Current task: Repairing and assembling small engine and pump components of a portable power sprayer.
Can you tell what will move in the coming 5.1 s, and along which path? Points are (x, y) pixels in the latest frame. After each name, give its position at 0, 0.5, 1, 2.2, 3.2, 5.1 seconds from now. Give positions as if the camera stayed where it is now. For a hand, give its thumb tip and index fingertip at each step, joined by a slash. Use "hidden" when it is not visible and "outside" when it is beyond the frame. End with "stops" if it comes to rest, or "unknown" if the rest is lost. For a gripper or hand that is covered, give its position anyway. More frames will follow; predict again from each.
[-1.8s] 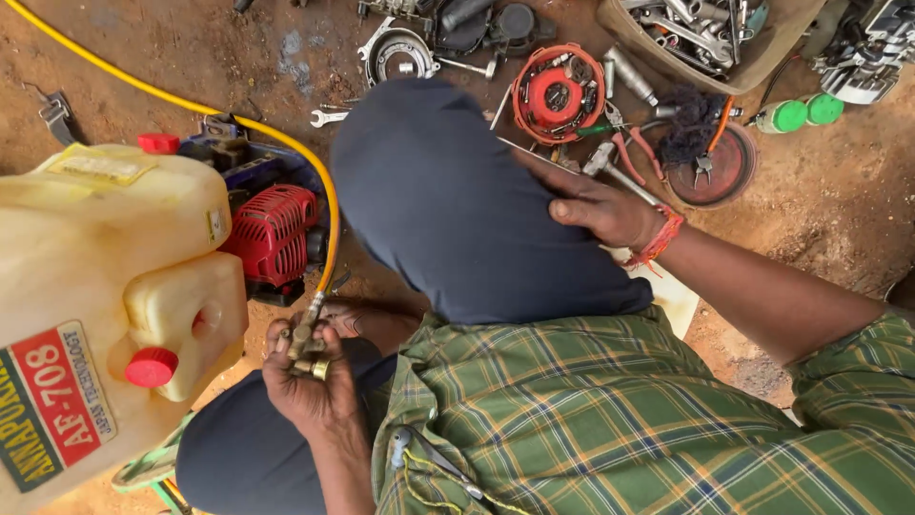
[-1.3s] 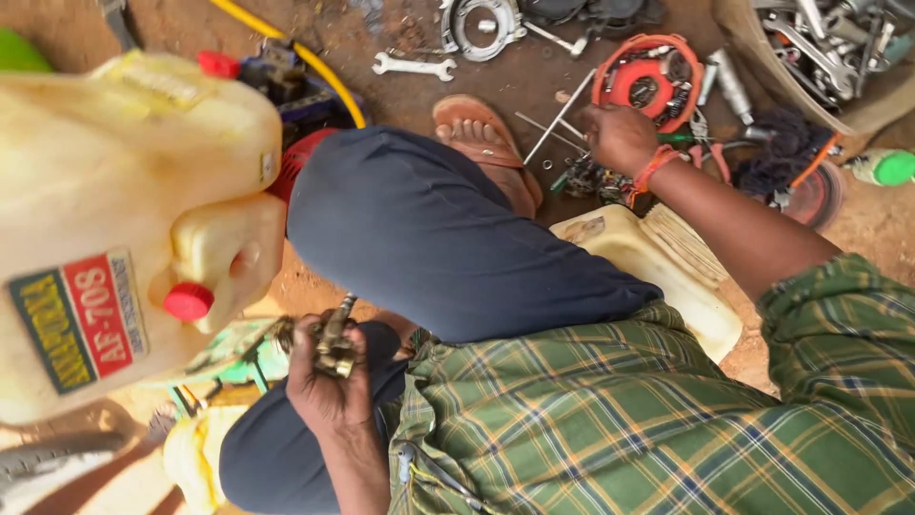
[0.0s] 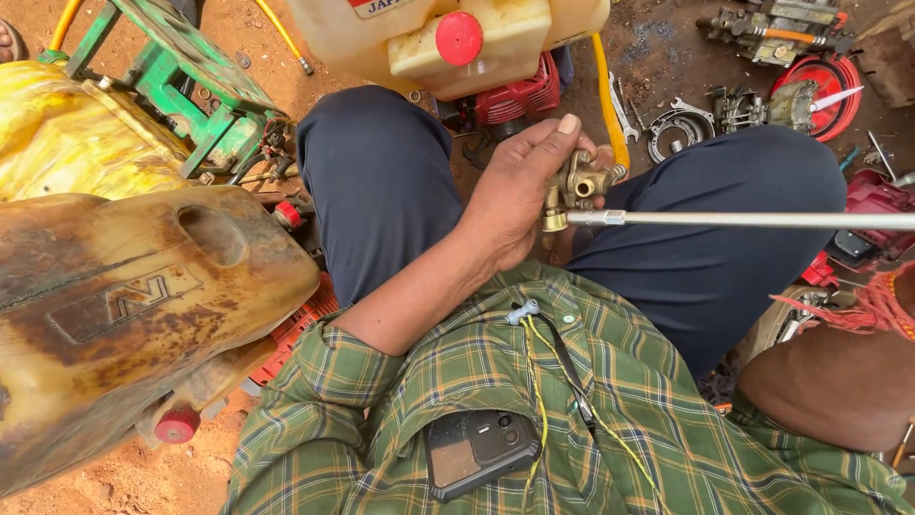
brass valve assembly with yellow hose: (579, 183) (569, 192) (532, 154) (572, 245) (615, 251) (497, 185)
long T-handle socket wrench: hidden hidden (744, 246) (792, 365) (781, 334) hidden
left hand: (567, 118)/(587, 152) (567, 120)/(588, 162) (527, 92)/(545, 131) (570, 193)/(581, 221) (615, 183)/(627, 215) (483, 138)/(503, 158)

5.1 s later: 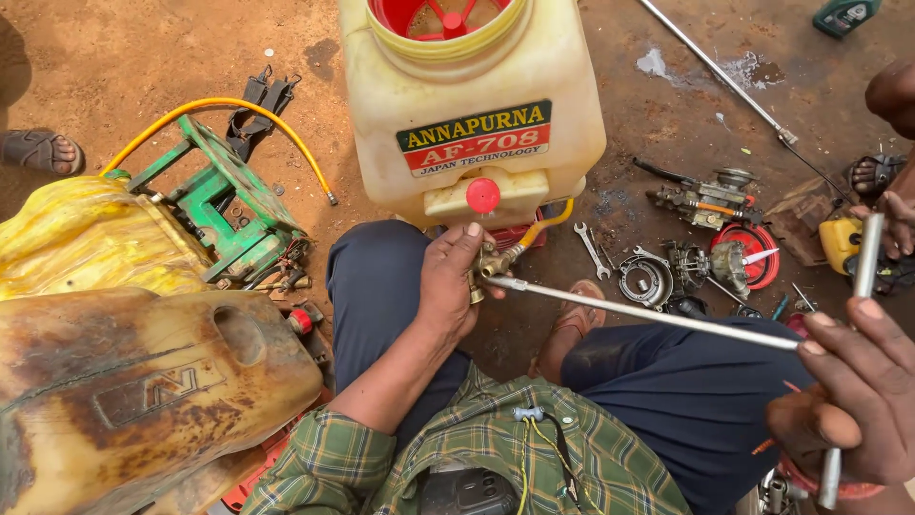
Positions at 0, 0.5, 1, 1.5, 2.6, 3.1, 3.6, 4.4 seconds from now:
brass valve assembly with yellow hose: (489, 265) (501, 283) (513, 269) (511, 282) (571, 275) (540, 308) (531, 305) (412, 304)
long T-handle socket wrench: hidden (630, 358) (682, 339) (677, 354) (730, 365) (682, 390) (772, 327) (555, 317)
left hand: (480, 227)/(495, 244) (503, 252)/(509, 268) (515, 232)/(531, 246) (539, 266)/(529, 278) (575, 241)/(563, 256) (543, 278)/(536, 290) (536, 269)/(550, 266) (391, 287)/(408, 288)

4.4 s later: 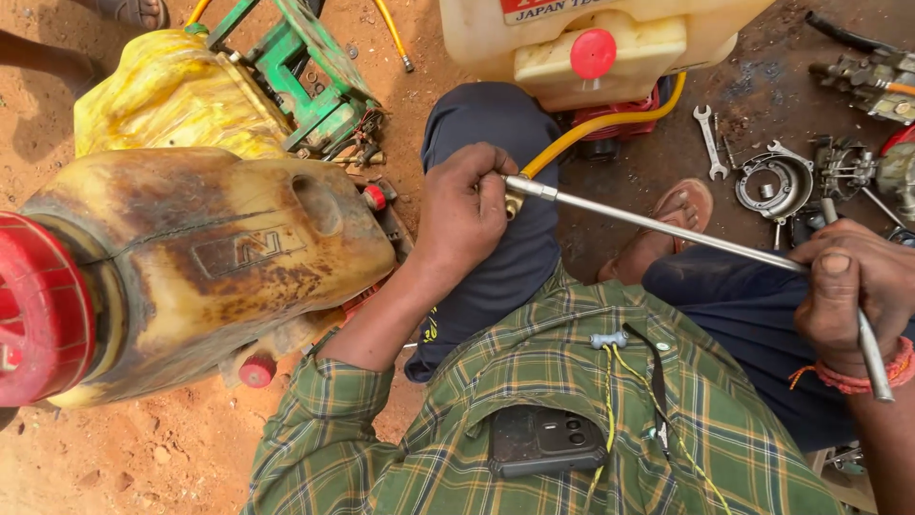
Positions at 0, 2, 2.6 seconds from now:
brass valve assembly with yellow hose: (510, 199) (528, 168) (525, 148)
long T-handle socket wrench: (679, 232) hidden (744, 235)
left hand: (488, 177)/(508, 179) (517, 122)/(535, 111) (528, 104)/(521, 93)

